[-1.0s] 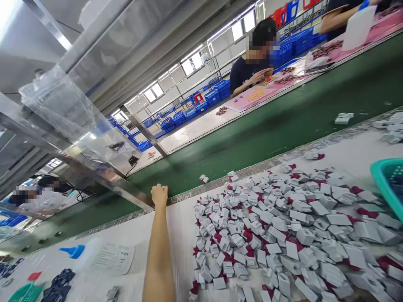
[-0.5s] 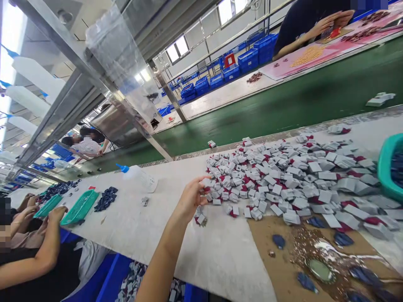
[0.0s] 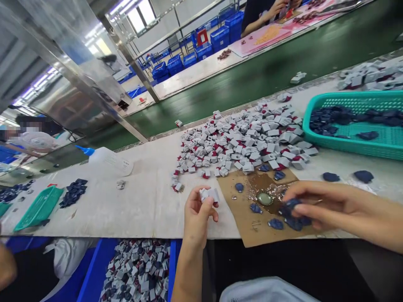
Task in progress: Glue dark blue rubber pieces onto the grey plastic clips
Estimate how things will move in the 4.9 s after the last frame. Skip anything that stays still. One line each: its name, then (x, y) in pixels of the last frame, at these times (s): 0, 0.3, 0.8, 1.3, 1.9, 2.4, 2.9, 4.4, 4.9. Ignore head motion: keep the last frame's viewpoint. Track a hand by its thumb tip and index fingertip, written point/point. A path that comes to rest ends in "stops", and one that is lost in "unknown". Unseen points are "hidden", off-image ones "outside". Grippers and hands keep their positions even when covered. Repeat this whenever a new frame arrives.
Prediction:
grey plastic clip with red part: (209, 195) (208, 208) (218, 215) (225, 216) (239, 230) (247, 227) (233, 234) (121, 130) hidden
dark blue rubber piece: (292, 205) (272, 200) (265, 195) (262, 199) (245, 218) hidden hidden hidden hidden
left hand: (213, 194)/(207, 190) (214, 207)/(208, 202) (226, 218)/(220, 212) (233, 221)/(227, 217) (253, 240)/(243, 225) (256, 235)/(249, 228) (234, 235)/(248, 223) (123, 135)/(125, 131) (123, 116)/(125, 119)
right hand: (298, 205)/(288, 199) (272, 202)/(267, 202) (264, 195)/(257, 194) (269, 198)/(261, 197) (246, 221)/(242, 217) (221, 176)/(216, 196) (215, 198)/(217, 224) unknown

